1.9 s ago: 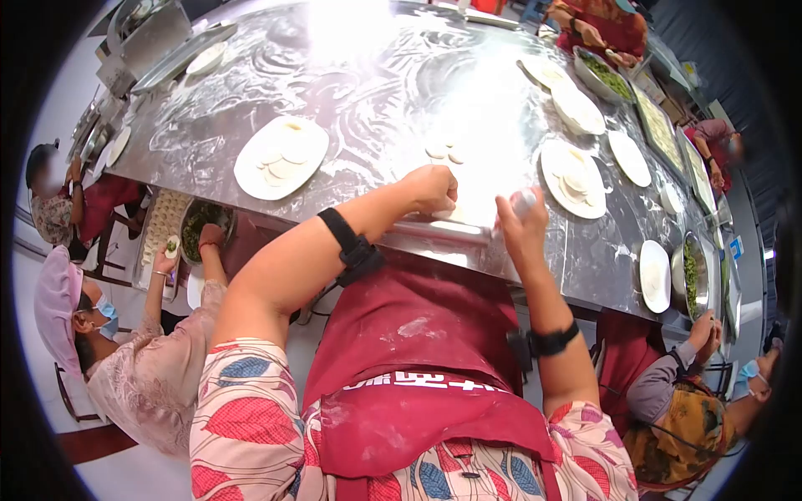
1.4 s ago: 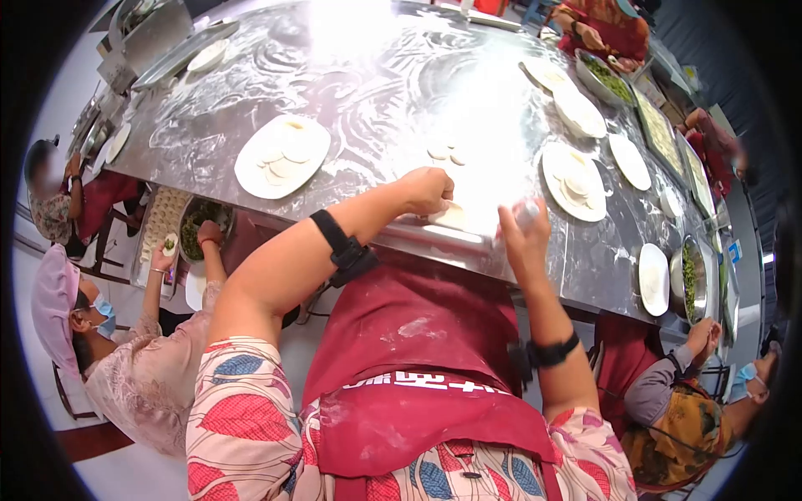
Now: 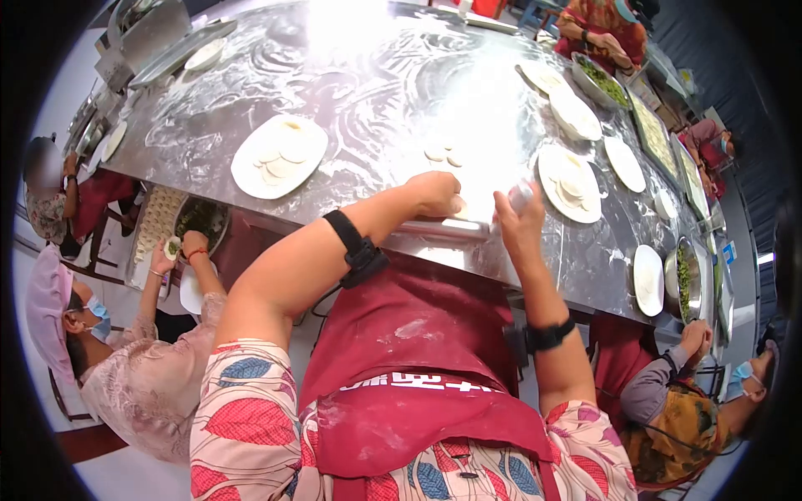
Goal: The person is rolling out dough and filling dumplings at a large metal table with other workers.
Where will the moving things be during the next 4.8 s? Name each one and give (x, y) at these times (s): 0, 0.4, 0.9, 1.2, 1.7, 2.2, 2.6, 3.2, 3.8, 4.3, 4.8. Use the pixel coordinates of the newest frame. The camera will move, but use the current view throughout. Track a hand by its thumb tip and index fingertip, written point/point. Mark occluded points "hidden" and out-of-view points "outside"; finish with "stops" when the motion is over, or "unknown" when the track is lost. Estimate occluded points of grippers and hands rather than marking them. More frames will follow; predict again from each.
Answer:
steel dough roller with white handle: (449, 229) (449, 215) (447, 211) (434, 249) (413, 238) (435, 242) (440, 247) (447, 230) (449, 217) (448, 221) (447, 225)
round piece of white dough: (460, 208) (459, 202) (448, 201) (443, 218) (269, 161) stops
round piece of white dough: (435, 154) (435, 154) (435, 154) (435, 154) (435, 154) (437, 153) (441, 202) (447, 213) (453, 210) (458, 207) (460, 211)
left hand: (453, 204)/(449, 200) (454, 200)/(450, 198) (444, 198)/(438, 197) (443, 203)/(436, 199) (270, 117)/(266, 119) (439, 148)/(427, 138) (448, 195)/(447, 187) (444, 205)/(444, 203) (445, 201)/(446, 198) (450, 206)/(448, 202) (453, 206)/(449, 202)
right hand: (497, 192)/(512, 190) (495, 180)/(509, 179) (496, 175)/(507, 171) (497, 226)/(510, 230) (500, 222)/(512, 224) (498, 226)/(512, 228) (498, 232)/(512, 235) (499, 196)/(514, 198) (494, 177)/(508, 176) (495, 181)/(511, 181) (496, 187)/(512, 182)

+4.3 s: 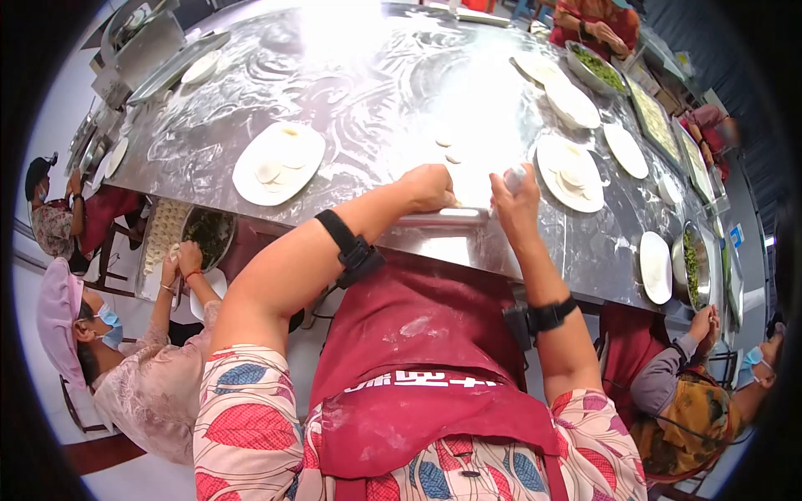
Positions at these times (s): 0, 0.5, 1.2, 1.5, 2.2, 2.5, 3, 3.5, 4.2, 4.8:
steel dough roller with white handle: (446, 217) (446, 221) (441, 239) (446, 226) (442, 237) (446, 218) (414, 232) (421, 236) (443, 242) (444, 230)
round piece of white dough: (456, 203) (459, 207) (454, 217) (461, 210) (455, 212) (460, 198) (349, 177) (315, 174) (274, 172) (274, 172)
round piece of white dough: (454, 155) (454, 155) (454, 155) (454, 155) (454, 155) (454, 155) (454, 155) (454, 155) (449, 185) (444, 213)
left hand: (448, 202)/(446, 198) (452, 202)/(448, 199) (449, 211)/(445, 210) (456, 203)/(452, 202) (446, 205)/(446, 200) (459, 205)/(445, 196) (343, 178)/(350, 163) (343, 112)/(342, 102) (443, 167)/(448, 153) (448, 211)/(453, 206)
right hand: (491, 175)/(507, 174) (493, 180)/(509, 175) (497, 211)/(512, 209) (496, 191)/(512, 184) (497, 207)/(512, 200) (496, 180)/(506, 174) (498, 209)/(511, 213) (500, 214)/(511, 216) (497, 219)/(511, 221) (498, 201)/(509, 204)

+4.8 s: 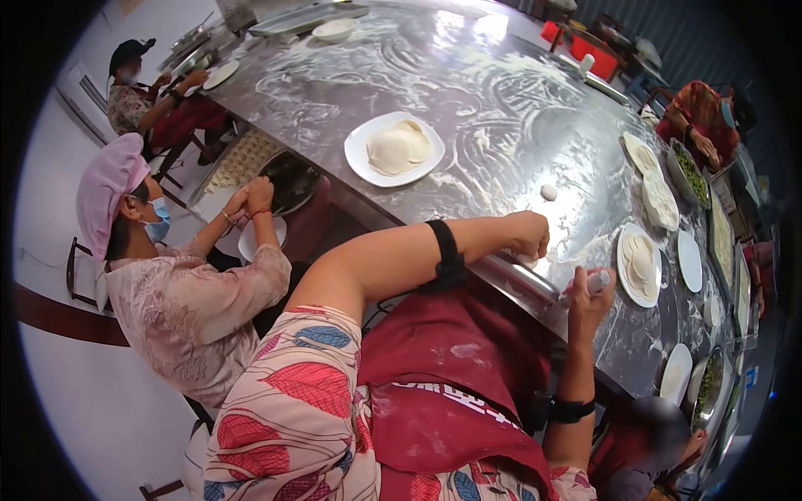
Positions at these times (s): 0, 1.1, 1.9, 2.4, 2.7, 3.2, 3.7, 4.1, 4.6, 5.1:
steel dough roller with white handle: (526, 274) (527, 264) (531, 261) (532, 256) (520, 284) (522, 283) (521, 282) (523, 281) (499, 272) (506, 273)
round piece of white dough: (528, 259) (538, 256) (544, 252) (546, 251) (535, 265) (533, 262) (529, 259) (534, 263) (434, 155) hidden
left hand: (532, 259)/(537, 256) (536, 252)/(537, 250) (535, 245)/(534, 242) (542, 245)/(537, 241) (532, 254)/(531, 250) (529, 253)/(529, 250) (530, 251)/(529, 249) (534, 260)/(528, 253) (434, 145)/(440, 140) (491, 129)/(487, 126)
right hand: (581, 268)/(589, 274) (583, 245)/(594, 249) (584, 239)/(596, 241) (583, 236)/(596, 238) (578, 276)/(590, 278) (578, 275)/(591, 279) (576, 279)/(589, 281) (579, 274)/(590, 276) (576, 283)/(585, 291) (576, 285)/(586, 290)

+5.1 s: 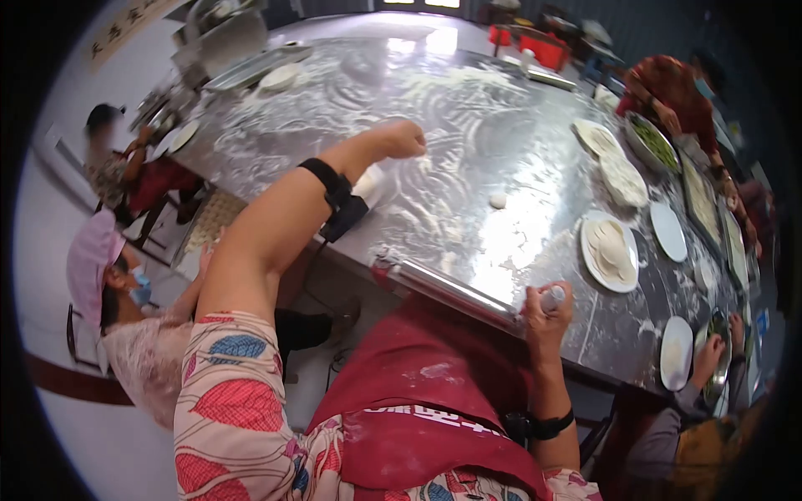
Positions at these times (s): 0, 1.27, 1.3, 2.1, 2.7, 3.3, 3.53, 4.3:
steel dough roller with white handle: (456, 292) (486, 293) (482, 294) (486, 279) (480, 287) (470, 302) (487, 271) (477, 297)
round piece of white dough: (497, 200) hidden hidden hidden (490, 272) (489, 274) (488, 282) (491, 274)
left hand: (424, 152)/(421, 149) (484, 259)/(484, 255) (483, 259)/(484, 254) (489, 262)/(489, 260) (488, 267)/(487, 263) (490, 268)/(482, 265) (493, 260)/(488, 257) (490, 268)/(485, 263)
right hand: (532, 290)/(544, 293) (541, 266)/(550, 266) (541, 270)/(550, 272) (535, 247)/(547, 246) (533, 266)/(548, 267) (531, 285)/(544, 286) (533, 241)/(547, 241) (531, 280)/(547, 282)

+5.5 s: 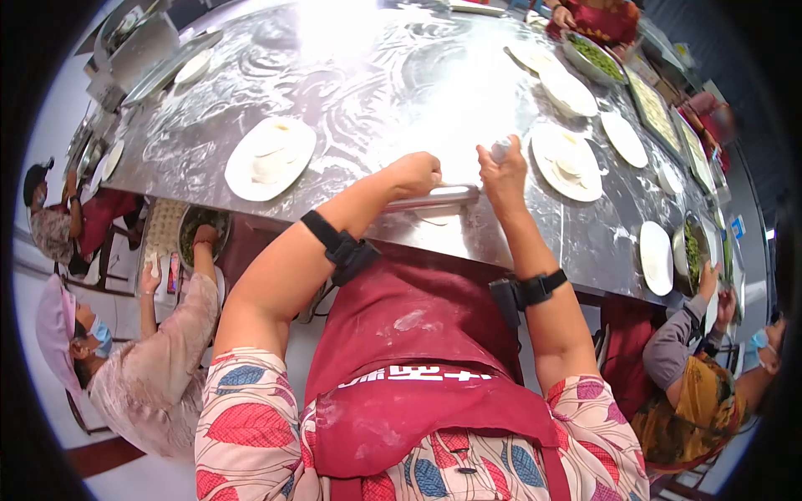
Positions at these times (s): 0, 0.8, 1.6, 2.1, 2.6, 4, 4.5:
steel dough roller with white handle: (436, 197) (415, 230) (404, 229) stops
round piece of white dough: (437, 213) (382, 177) (265, 166) stops
left hand: (439, 180)/(434, 181) (386, 175)/(388, 169) (243, 166)/(248, 148) (249, 199)/(253, 173) (256, 205)/(258, 184) (264, 211)/(268, 186) (266, 210)/(271, 189)
right hand: (478, 150)/(495, 147) (495, 210)/(508, 205) (490, 202)/(502, 205) stops

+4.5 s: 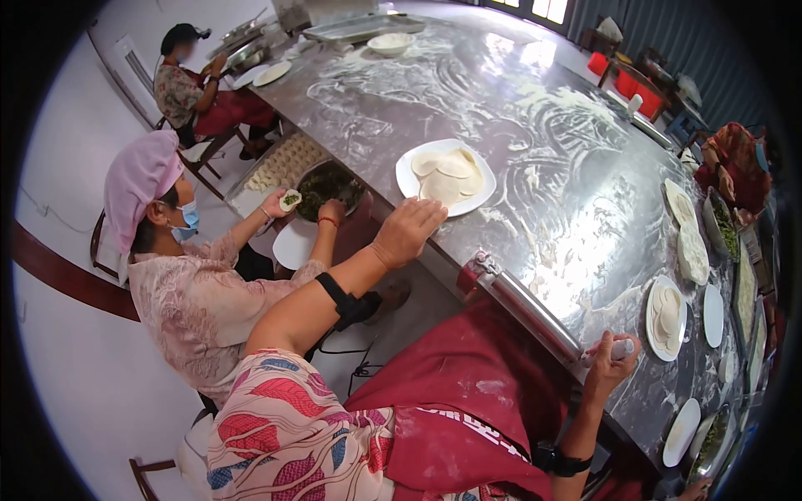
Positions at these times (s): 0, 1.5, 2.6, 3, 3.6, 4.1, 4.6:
steel dough roller with white handle: (534, 313) (540, 320) (562, 334) (566, 321) (547, 309) (563, 293) (560, 296)
left hand: (427, 225)/(444, 211) (520, 240)/(523, 250) (584, 320)/(592, 331) (584, 286)/(594, 269) (497, 289)/(500, 262) (515, 290)/(524, 262) (506, 287)/(515, 258)
right hand: (610, 332)/(617, 336) (604, 341)/(613, 344) (598, 347)/(610, 350) (605, 336)/(627, 332) (606, 387)/(622, 385) (611, 382)/(624, 382) (601, 392)/(621, 379)

